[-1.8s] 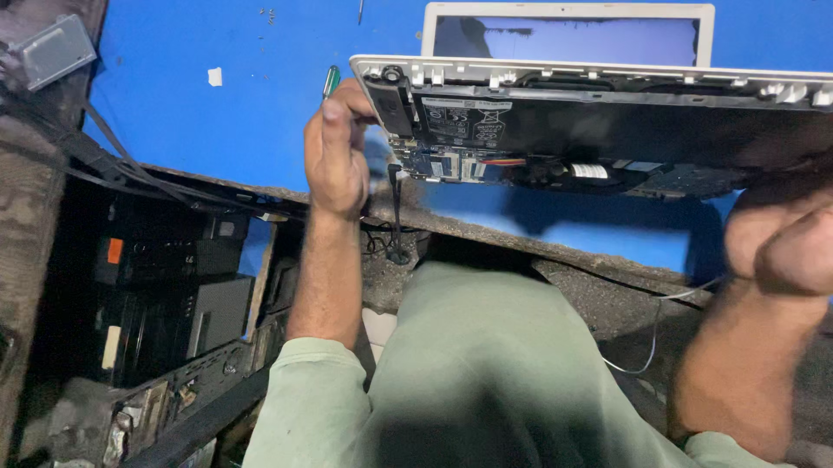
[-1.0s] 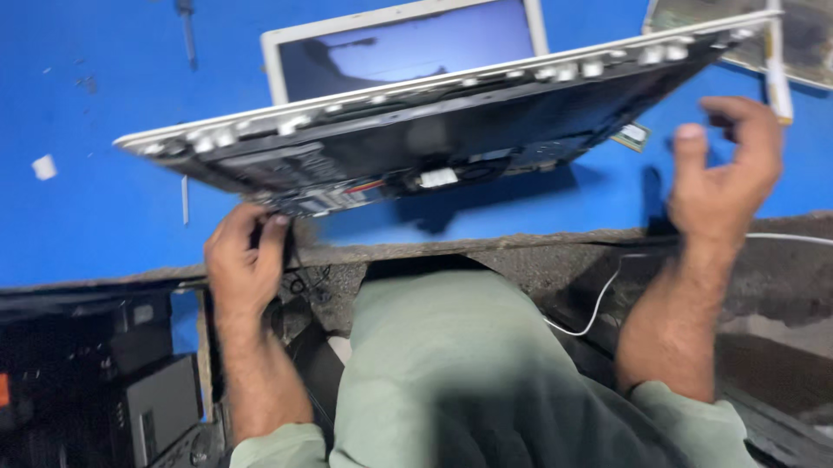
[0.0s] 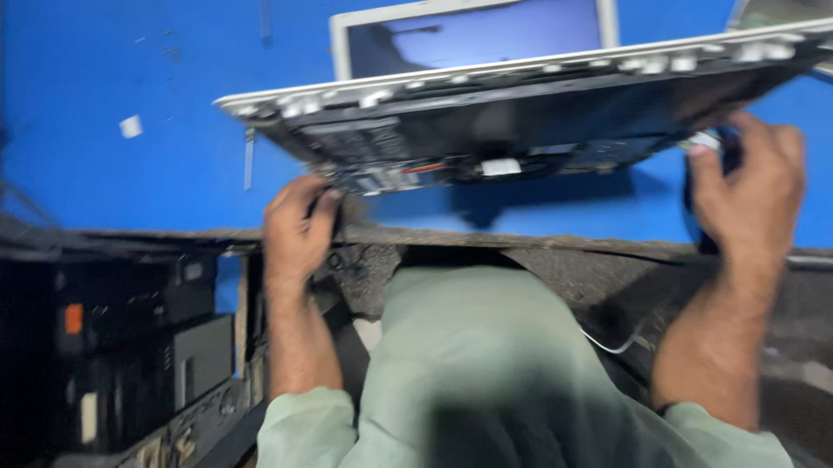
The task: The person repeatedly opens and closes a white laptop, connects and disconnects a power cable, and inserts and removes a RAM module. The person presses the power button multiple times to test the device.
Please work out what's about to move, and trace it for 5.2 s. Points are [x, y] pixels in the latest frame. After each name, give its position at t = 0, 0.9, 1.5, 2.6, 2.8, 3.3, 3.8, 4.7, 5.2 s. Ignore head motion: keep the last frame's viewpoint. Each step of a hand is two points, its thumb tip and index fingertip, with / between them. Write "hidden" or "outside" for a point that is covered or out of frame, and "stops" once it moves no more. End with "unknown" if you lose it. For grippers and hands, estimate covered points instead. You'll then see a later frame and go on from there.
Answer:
white laptop with bottom cover removed: [501, 117] [530, 92] [513, 60] stops
black power cable: [338, 214] [283, 242] [212, 301] hidden hidden hidden hidden hidden hidden
beige cable with plug: hidden hidden [337, 256] hidden hidden [359, 294] [434, 317] [297, 248] [301, 191]
left hand: [332, 192]/[325, 182] [286, 221]/[280, 210] [179, 301]/[183, 298] [250, 229]/[260, 222] [276, 251]/[286, 250] [319, 234]/[354, 236] [367, 248]/[384, 251] [297, 261]/[300, 239] [304, 199]/[297, 178]

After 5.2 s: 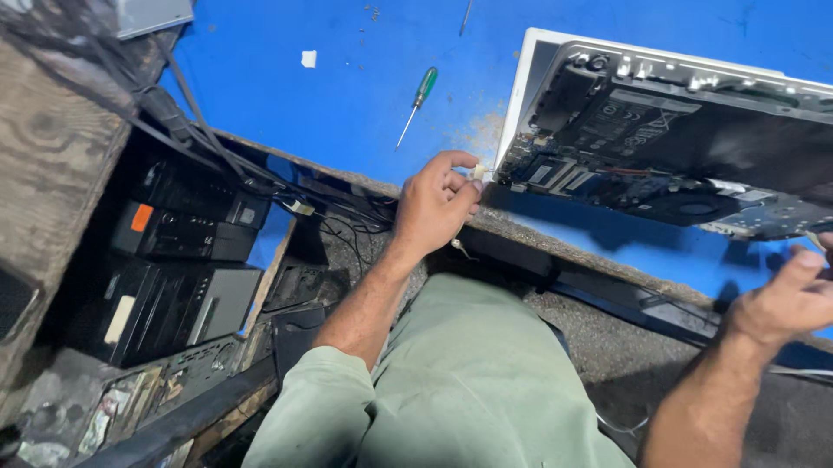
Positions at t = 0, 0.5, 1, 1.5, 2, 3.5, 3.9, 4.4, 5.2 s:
white laptop with bottom cover removed: [683, 146] [684, 156] [680, 155] [680, 163] [655, 167] [633, 262] [621, 265] [624, 264] [617, 266]
beige cable with plug: [474, 178] [473, 178] [482, 179] [483, 179] [523, 181] hidden hidden hidden hidden
left hand: [475, 186]/[473, 166] [475, 186]/[477, 166] [478, 185]/[480, 169] [482, 186]/[484, 167] [512, 117]/[513, 86] [527, 237]/[537, 193] [527, 197]/[558, 191] [531, 204]/[566, 194] [550, 205]/[602, 186]
right hand: [807, 261]/[809, 243] [778, 252]/[798, 233] [770, 250]/[817, 222] [785, 254]/[822, 219] outside [764, 320]/[802, 290] [746, 325]/[791, 297] [749, 316]/[793, 287] [736, 320]/[787, 292]

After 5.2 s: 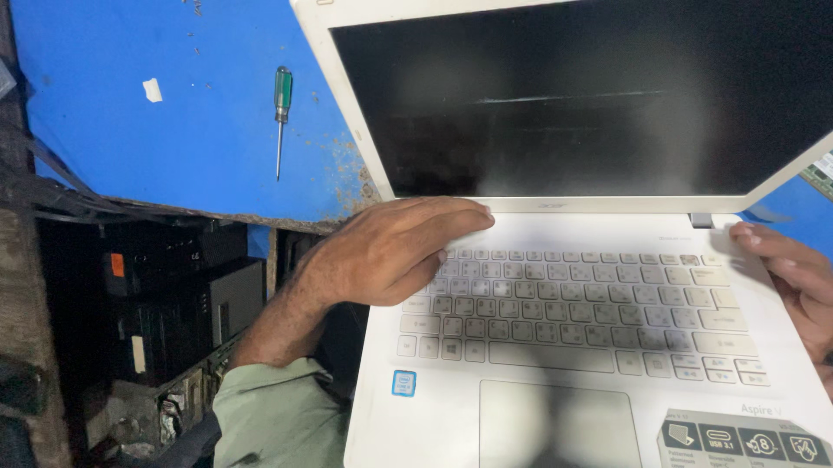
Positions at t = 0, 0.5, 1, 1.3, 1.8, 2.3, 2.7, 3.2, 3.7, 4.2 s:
left hand: [434, 244]/[481, 217] [442, 265]/[496, 226] [421, 234]/[439, 227] [418, 235]/[422, 234] [420, 241]/[425, 232] stops
right hand: [709, 298]/[769, 263] [719, 325]/[751, 257] [751, 344]/[756, 256] [769, 359]/[766, 250] [754, 378]/[793, 248] [757, 379]/[783, 251] [737, 371]/[778, 248] [750, 379]/[773, 247] [724, 360]/[769, 248] [728, 374]/[782, 251]

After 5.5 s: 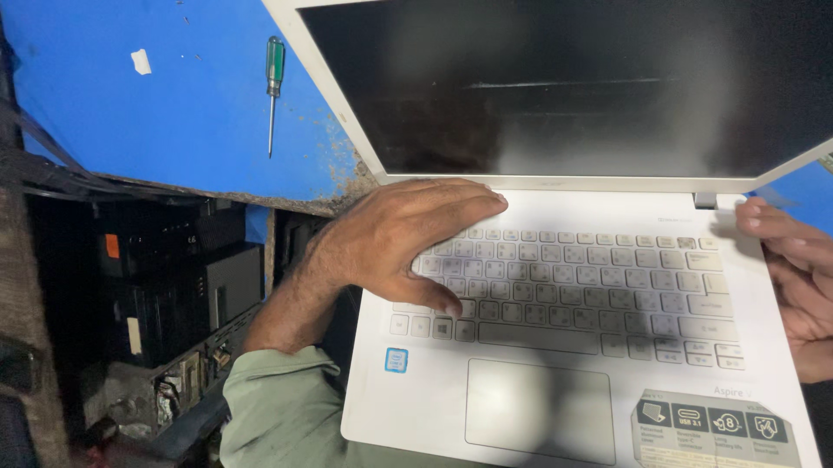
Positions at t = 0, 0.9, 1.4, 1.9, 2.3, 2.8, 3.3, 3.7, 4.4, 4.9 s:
white laptop with bottom cover removed: [560, 231] [578, 232] [562, 147] [566, 116] [576, 90] [581, 88] [581, 87] [582, 118] [529, 163] [541, 100]
beige cable with plug: hidden hidden hidden [357, 213] [362, 219] [325, 228] [313, 205] hidden hidden hidden
left hand: [455, 322]/[499, 203] [341, 333]/[398, 252] [256, 221]/[341, 151] [306, 185]/[316, 141] [364, 196]/[353, 179] [307, 215]/[314, 197] [268, 194]/[276, 189] [228, 101]/[228, 101] [265, 254]/[280, 234] [320, 148]/[305, 105]
right hand: [717, 352]/[775, 236] outside/[800, 182] outside/[805, 164] [825, 232]/outside [734, 197]/[822, 143] [723, 202]/outside [710, 209]/[801, 158] [690, 208]/[771, 178] [831, 212]/outside outside

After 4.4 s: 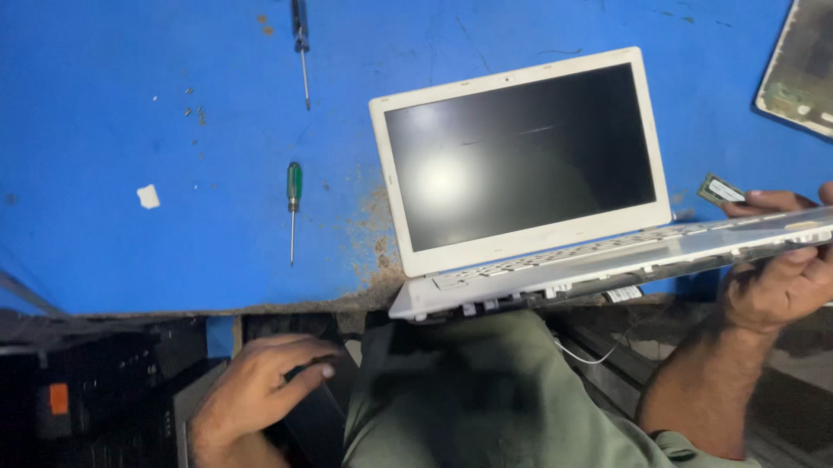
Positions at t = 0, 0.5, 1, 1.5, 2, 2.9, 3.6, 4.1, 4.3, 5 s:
white laptop with bottom cover removed: [547, 234] [586, 194] [599, 193] [591, 199] [594, 203] [593, 200] [590, 200] [583, 196] stops
left hand: [324, 360]/[333, 336] [414, 256]/[398, 222] [491, 238]/[486, 224] [511, 223]/[506, 216] [514, 222]/[510, 214] [506, 214]/[511, 211] [507, 225]/[507, 218] [508, 228]/[511, 221] [505, 236]/[508, 228] [505, 217]/[508, 216]
right hand: [800, 245]/[812, 193] [797, 195]/[785, 167] [762, 173]/[751, 149] [763, 184]/[746, 154] [760, 191]/[746, 154] [755, 194]/[743, 155] [748, 191]/[747, 151] [732, 185]/[731, 154] stops

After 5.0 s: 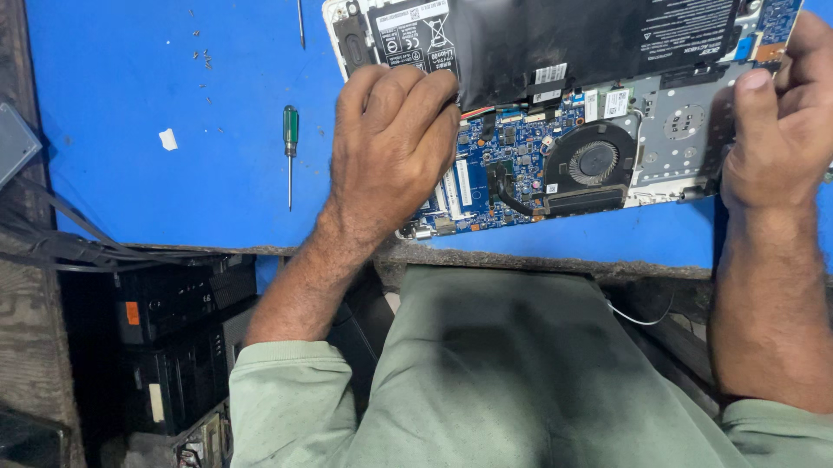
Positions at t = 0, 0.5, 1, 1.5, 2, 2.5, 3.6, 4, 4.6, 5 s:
white laptop with bottom cover removed: [547, 97] [552, 93] [546, 99] [545, 102] [548, 105] [543, 109] [554, 97] [569, 82] [557, 86] [554, 86]
left hand: [445, 117]/[447, 116] [448, 113]/[451, 109] [456, 133]/[449, 122] [443, 118]/[441, 114] [448, 120]/[450, 119] [436, 141]/[439, 138] [312, 147]/[302, 135] [315, 147]/[301, 106] [334, 86]/[367, 48] [335, 84]/[366, 46]
right hand: [750, 84]/[759, 42] [747, 80]/[759, 40] [742, 87]/[753, 43] [742, 93]/[750, 54] [753, 100]/[760, 51] [744, 104]/[755, 46] [756, 84]/[729, 55] [784, 85]/[750, 46] [808, 28]/outside outside

